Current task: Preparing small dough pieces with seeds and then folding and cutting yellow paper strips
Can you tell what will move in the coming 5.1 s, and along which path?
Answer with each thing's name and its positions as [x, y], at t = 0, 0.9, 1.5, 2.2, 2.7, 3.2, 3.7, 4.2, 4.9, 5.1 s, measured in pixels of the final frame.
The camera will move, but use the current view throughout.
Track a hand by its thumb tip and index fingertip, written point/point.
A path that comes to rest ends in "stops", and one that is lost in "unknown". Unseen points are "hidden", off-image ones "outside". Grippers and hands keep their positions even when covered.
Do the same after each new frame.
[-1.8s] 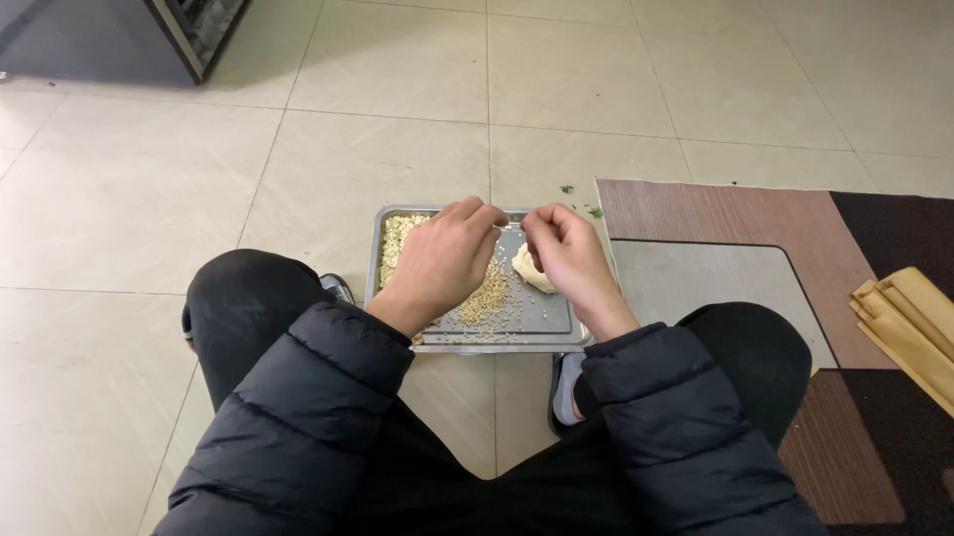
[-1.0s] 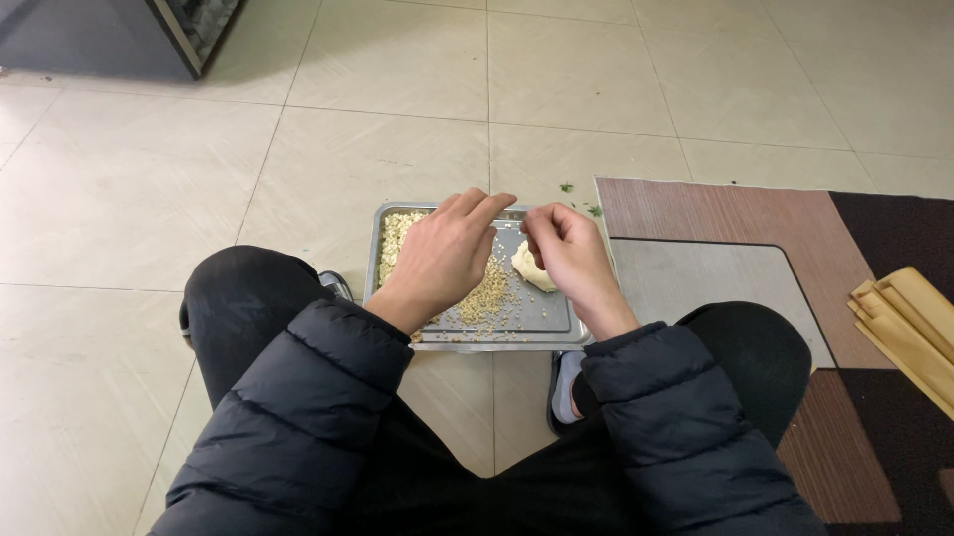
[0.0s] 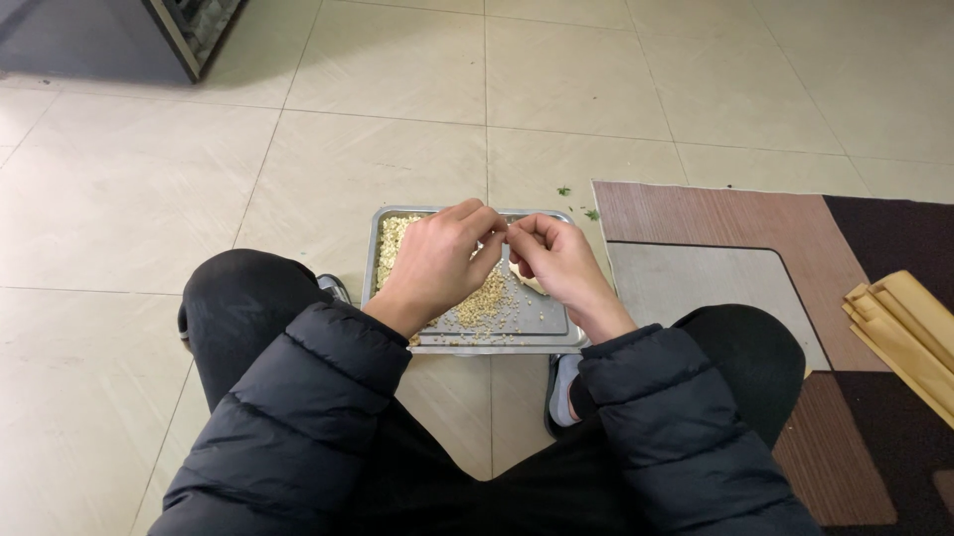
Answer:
small piece of pale dough: hidden hidden hidden [531, 238] [526, 236] [521, 235] [516, 233] [564, 215] hidden hidden
right hand: [509, 235]/[502, 241] [521, 221]/[512, 237] [526, 211]/[521, 252] [534, 235]/[515, 207] [523, 228]/[507, 204] [513, 229]/[503, 211] [527, 222]/[510, 214] [583, 200]/[563, 202] [510, 225]/[503, 237] [509, 226]/[502, 237]

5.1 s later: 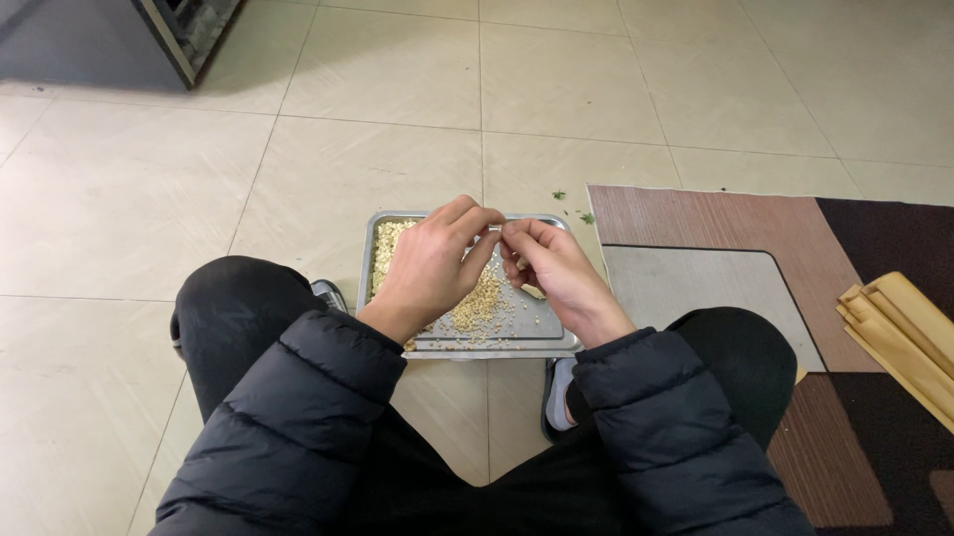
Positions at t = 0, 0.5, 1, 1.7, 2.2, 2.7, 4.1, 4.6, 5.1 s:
left hand: [493, 232]/[499, 226] [495, 235]/[491, 238] [498, 226]/[480, 231] [489, 232]/[473, 244] [490, 234]/[471, 245] [491, 231]/[467, 249] [487, 234]/[484, 237] [482, 229]/[475, 238] [485, 234]/[475, 241]
right hand: [505, 230]/[499, 241] [505, 235]/[502, 247] [528, 214]/[519, 231] [518, 229]/[507, 228] [517, 229]/[503, 229] [517, 228]/[504, 228] [506, 243]/[499, 251] [512, 229]/[509, 241] [517, 233]/[504, 228]

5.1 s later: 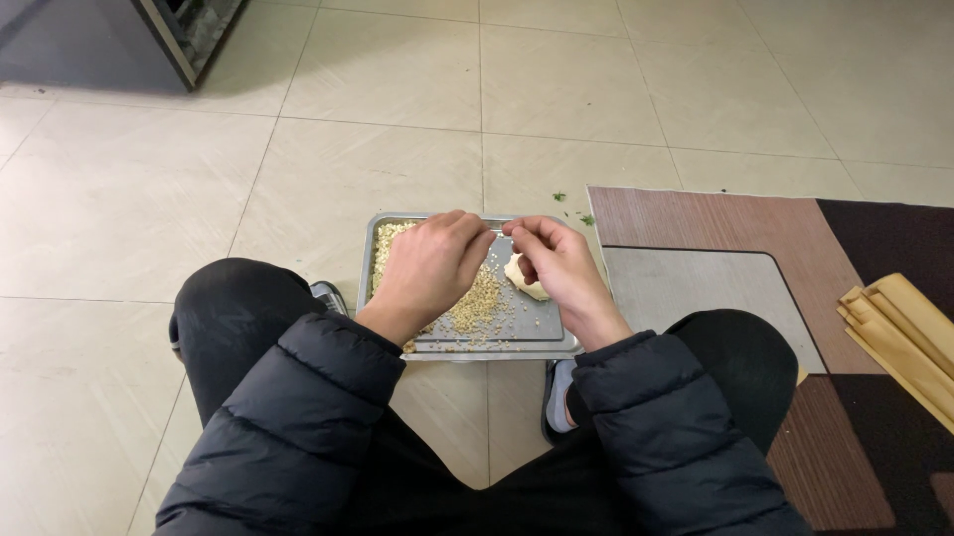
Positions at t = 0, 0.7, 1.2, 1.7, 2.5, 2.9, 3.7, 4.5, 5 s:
left hand: [485, 236]/[475, 243] [490, 234]/[468, 252] [491, 255]/[497, 239] [486, 245]/[483, 248] [478, 236]/[470, 244] [481, 238]/[471, 245] [492, 233]/[465, 253] [482, 237]/[478, 236] [488, 249]/[494, 245]
right hand: [516, 234]/[503, 230] [525, 224]/[506, 227] [506, 238]/[500, 223] [499, 241]/[490, 249] [506, 232]/[501, 240] [511, 241]/[496, 230] [505, 245]/[499, 229] [518, 234]/[506, 222] [500, 252]/[496, 226]

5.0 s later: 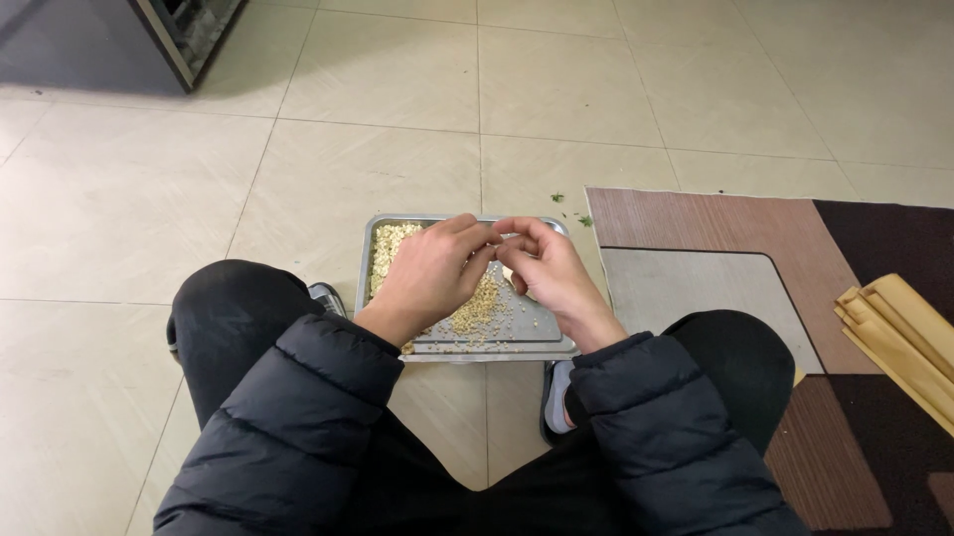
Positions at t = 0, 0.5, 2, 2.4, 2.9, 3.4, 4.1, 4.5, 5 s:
left hand: [488, 250]/[494, 246] [487, 247]/[484, 250] [491, 238]/[463, 259] [473, 244]/[485, 233] [490, 250]/[493, 243] [489, 247]/[485, 248] [486, 245]/[486, 245] [489, 247]/[487, 249] [481, 235]/[480, 241]
right hand: [500, 253]/[496, 227] [501, 240]/[490, 251] [524, 218]/[520, 258] [510, 230]/[511, 242] [498, 235]/[495, 247] [504, 238]/[495, 252] [502, 239]/[490, 249] [503, 244]/[495, 256] [504, 238]/[501, 243]

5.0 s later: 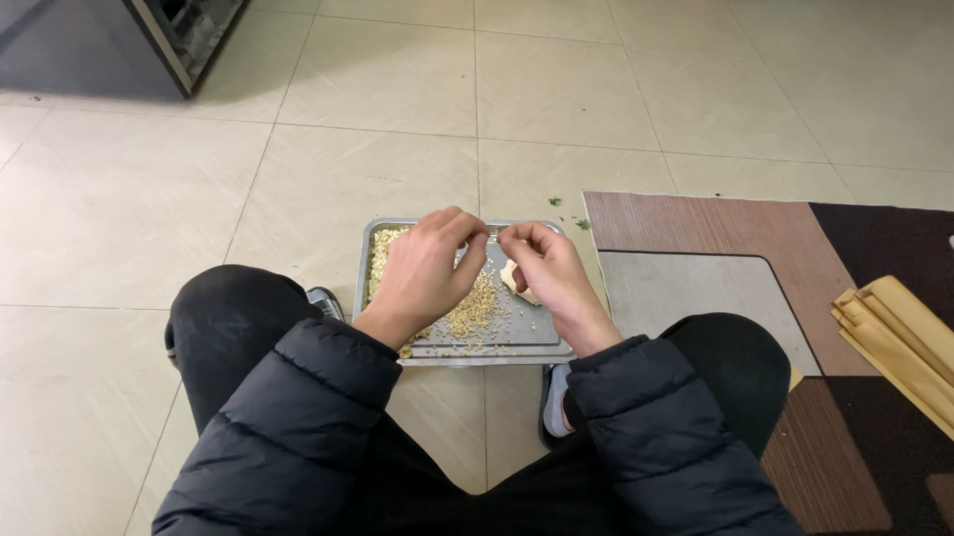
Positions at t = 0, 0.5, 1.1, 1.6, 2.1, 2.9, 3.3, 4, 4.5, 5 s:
left hand: [480, 238]/[479, 244] [485, 244]/[478, 250] [472, 240]/[480, 240] [495, 256]/[501, 240] [489, 249]/[490, 249] [486, 234]/[471, 251] [488, 248]/[484, 249] [488, 253]/[482, 254] [486, 246]/[472, 258] [487, 247]/[483, 244]

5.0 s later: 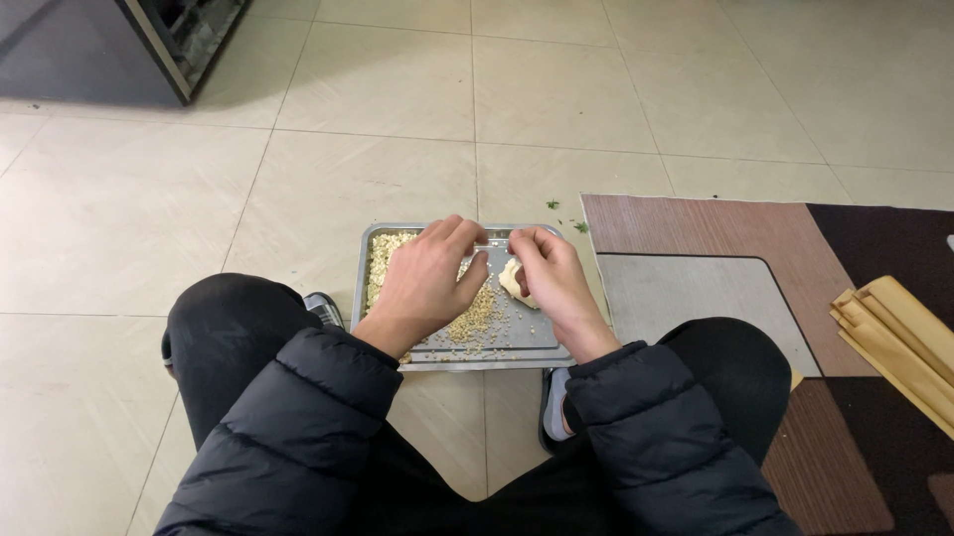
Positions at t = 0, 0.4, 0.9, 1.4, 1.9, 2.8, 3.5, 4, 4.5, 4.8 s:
right hand: [512, 234]/[505, 254] [496, 248]/[493, 256] [493, 258]/[486, 261] [502, 242]/[500, 255] [504, 238]/[502, 253] [518, 251]/[495, 232] [501, 258]/[497, 229] [499, 252]/[491, 256] [503, 241]/[505, 279] [499, 260]/[485, 257]

